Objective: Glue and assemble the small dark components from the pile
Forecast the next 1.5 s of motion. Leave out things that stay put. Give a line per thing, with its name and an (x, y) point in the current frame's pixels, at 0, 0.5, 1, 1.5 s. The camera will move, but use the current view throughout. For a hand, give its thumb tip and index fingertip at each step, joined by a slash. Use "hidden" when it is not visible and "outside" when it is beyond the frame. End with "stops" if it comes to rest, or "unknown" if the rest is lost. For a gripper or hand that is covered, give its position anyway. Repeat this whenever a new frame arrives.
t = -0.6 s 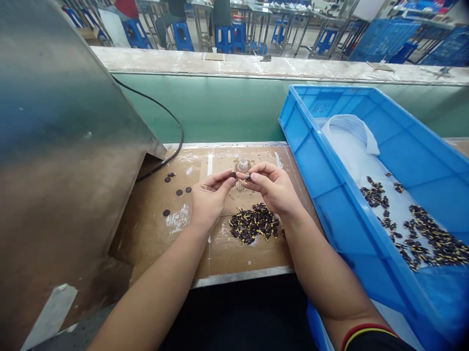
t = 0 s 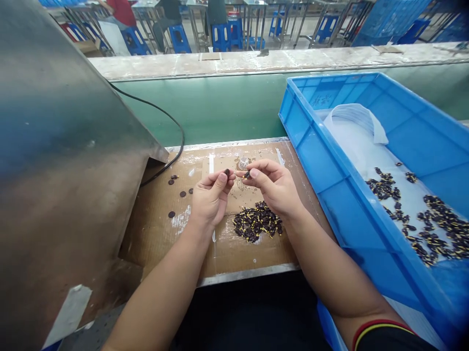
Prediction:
small dark and gold component: (248, 175) (235, 176) stops
right hand: (249, 172)/(248, 170) (239, 183)/(237, 175) stops

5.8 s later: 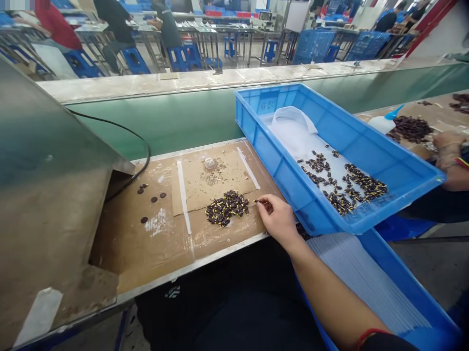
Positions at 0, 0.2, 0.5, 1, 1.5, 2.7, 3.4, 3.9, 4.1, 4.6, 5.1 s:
dark round disc: hidden hidden hidden hidden hidden (189, 173) hidden hidden hidden (176, 176) (181, 173)
small dark and gold component: (256, 201) (238, 166) (212, 147) (208, 153) (208, 153) (194, 174) hidden hidden hidden (197, 168) (189, 174)
right hand: (259, 205)/(256, 204) (242, 170)/(239, 167) (214, 148)/(212, 148) (210, 152)/(208, 153) (209, 154)/(207, 154) (196, 170)/(198, 171) unknown

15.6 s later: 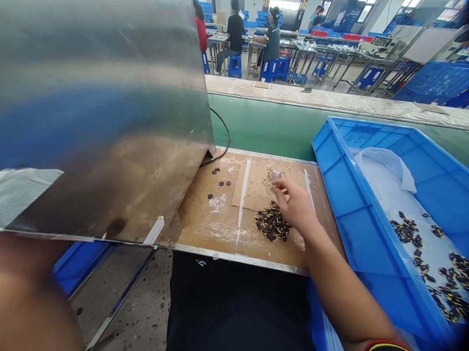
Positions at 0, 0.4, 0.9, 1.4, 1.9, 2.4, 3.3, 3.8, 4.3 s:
small dark and gold component: hidden (282, 166) (284, 164) (280, 167) (285, 169) (272, 178) (276, 178) (277, 175) (280, 174)
right hand: (276, 189)/(271, 185) (286, 165)/(284, 163) (286, 166)/(285, 162) (283, 167)/(281, 165) (287, 168)/(285, 166) (276, 177)/(276, 176) (279, 174)/(280, 177) stops

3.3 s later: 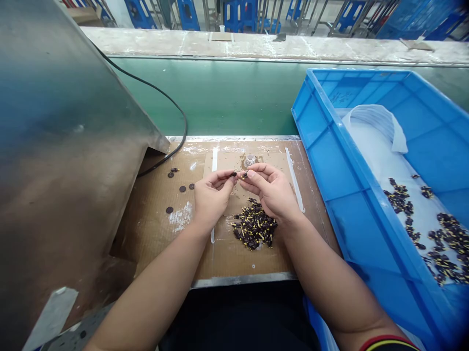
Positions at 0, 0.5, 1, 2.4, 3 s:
left hand: (238, 178)/(234, 171) (237, 177)/(235, 173) (237, 177)/(233, 172) (228, 175)/(225, 176) (232, 177)/(231, 175)
right hand: (247, 172)/(250, 171) (249, 170)/(252, 171) (250, 173)/(249, 170) (242, 183)/(237, 173) (245, 183)/(237, 176)

